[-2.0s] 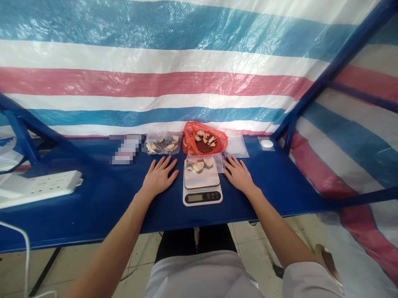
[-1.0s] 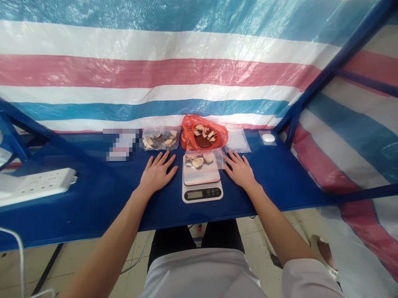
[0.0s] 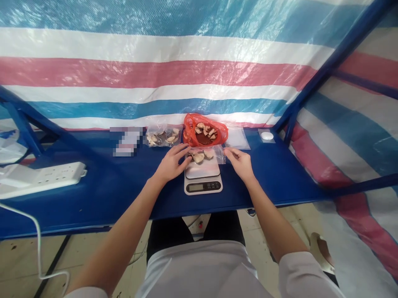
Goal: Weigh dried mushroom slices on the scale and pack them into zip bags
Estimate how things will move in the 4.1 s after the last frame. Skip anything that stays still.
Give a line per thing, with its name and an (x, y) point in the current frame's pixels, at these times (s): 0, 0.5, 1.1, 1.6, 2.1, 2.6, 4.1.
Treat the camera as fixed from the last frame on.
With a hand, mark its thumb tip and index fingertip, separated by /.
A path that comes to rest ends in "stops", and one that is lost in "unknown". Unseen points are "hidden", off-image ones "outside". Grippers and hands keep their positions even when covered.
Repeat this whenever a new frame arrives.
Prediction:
left hand: (190, 158)/(192, 149) (197, 157)/(200, 151) (204, 133)/(204, 135) (197, 133)/(195, 139) (193, 136)/(193, 138) (191, 138)/(189, 140) (190, 138)/(189, 140)
right hand: (225, 151)/(223, 150) (218, 151)/(215, 148) (209, 138)/(205, 135) (212, 132)/(210, 134) (211, 134)/(211, 137) (210, 136)/(209, 139) (207, 136)/(208, 140)

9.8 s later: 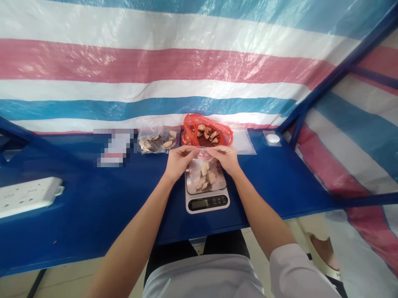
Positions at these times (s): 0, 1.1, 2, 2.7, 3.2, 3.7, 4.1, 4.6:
clear zip bag of mushroom slices: (205, 171) (160, 148) (152, 135) (151, 135) (156, 133) (167, 141) stops
left hand: (200, 150)/(198, 150) (149, 135)/(155, 142) (155, 150)/(158, 139) (152, 149)/(157, 139) (152, 147)/(156, 136) (166, 151)/(168, 142) (177, 165)/(178, 155) (181, 165)/(181, 153)
right hand: (207, 149)/(206, 151) (173, 140)/(172, 136) (170, 128)/(170, 109) (164, 148)/(159, 138) (160, 151)/(157, 138) (185, 148)/(177, 141) (236, 153)/(231, 147) (232, 155)/(231, 148)

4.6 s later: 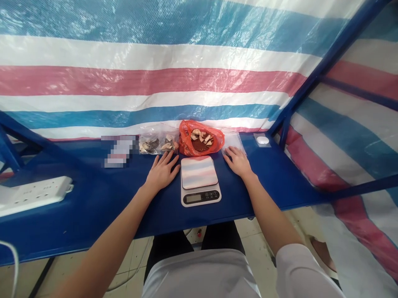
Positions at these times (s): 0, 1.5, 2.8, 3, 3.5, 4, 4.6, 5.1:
clear zip bag: (233, 143) (233, 143) (232, 142) (235, 136) (204, 145) (190, 151) (175, 159) (178, 162)
left hand: (178, 166)/(178, 156) (179, 166)/(179, 156) (174, 162)/(176, 158) (176, 155)/(179, 151) (194, 140)/(199, 144) (183, 142)/(175, 136) (174, 145)/(173, 141) (185, 137)/(183, 148)
right hand: (225, 156)/(224, 150) (226, 152)/(225, 147) (238, 135)/(233, 138) (237, 131)/(234, 134) (206, 134)/(204, 138) (206, 137)/(201, 141) (186, 144)/(186, 144) (187, 149)/(185, 150)

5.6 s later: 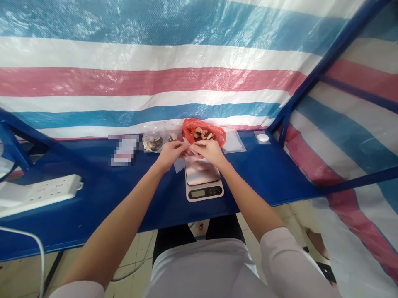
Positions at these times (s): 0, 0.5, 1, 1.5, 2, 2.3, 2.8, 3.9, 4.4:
clear zip bag: (186, 158) (187, 155) (187, 155) (189, 151) (192, 151) (192, 151) (191, 151) (191, 146) (188, 144)
left hand: (193, 144)/(190, 149) (192, 148)/(189, 153) (182, 151)/(177, 154) (200, 159)/(187, 132) (199, 163)/(189, 137) (198, 159)/(190, 138) (200, 158)/(191, 138) (200, 148)/(193, 135) (197, 145)/(189, 133)
right hand: (190, 146)/(191, 148) (192, 149)/(194, 153) (197, 148)/(197, 153) (194, 146)/(193, 149) (195, 149)/(195, 151) (198, 144)/(197, 145) (192, 149)/(193, 154) (204, 134)/(203, 139) (208, 138)/(205, 139)

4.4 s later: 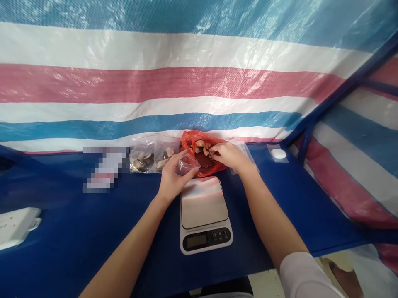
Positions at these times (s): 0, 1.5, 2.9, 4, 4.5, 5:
clear zip bag: (186, 166) (187, 167) (191, 175) (186, 170) stops
handful of dried mushroom slices: (213, 153) (207, 157) (194, 170) hidden hidden hidden
left hand: (197, 168)/(189, 151) (197, 168)/(189, 151) (203, 181)/(196, 155) (198, 176)/(187, 153) (194, 174)/(184, 150) (196, 174)/(187, 151)
right hand: (212, 155)/(208, 156) (207, 158)/(203, 157) (204, 171)/(208, 179) (207, 160)/(200, 156) (213, 159)/(205, 159) (208, 158)/(202, 159)

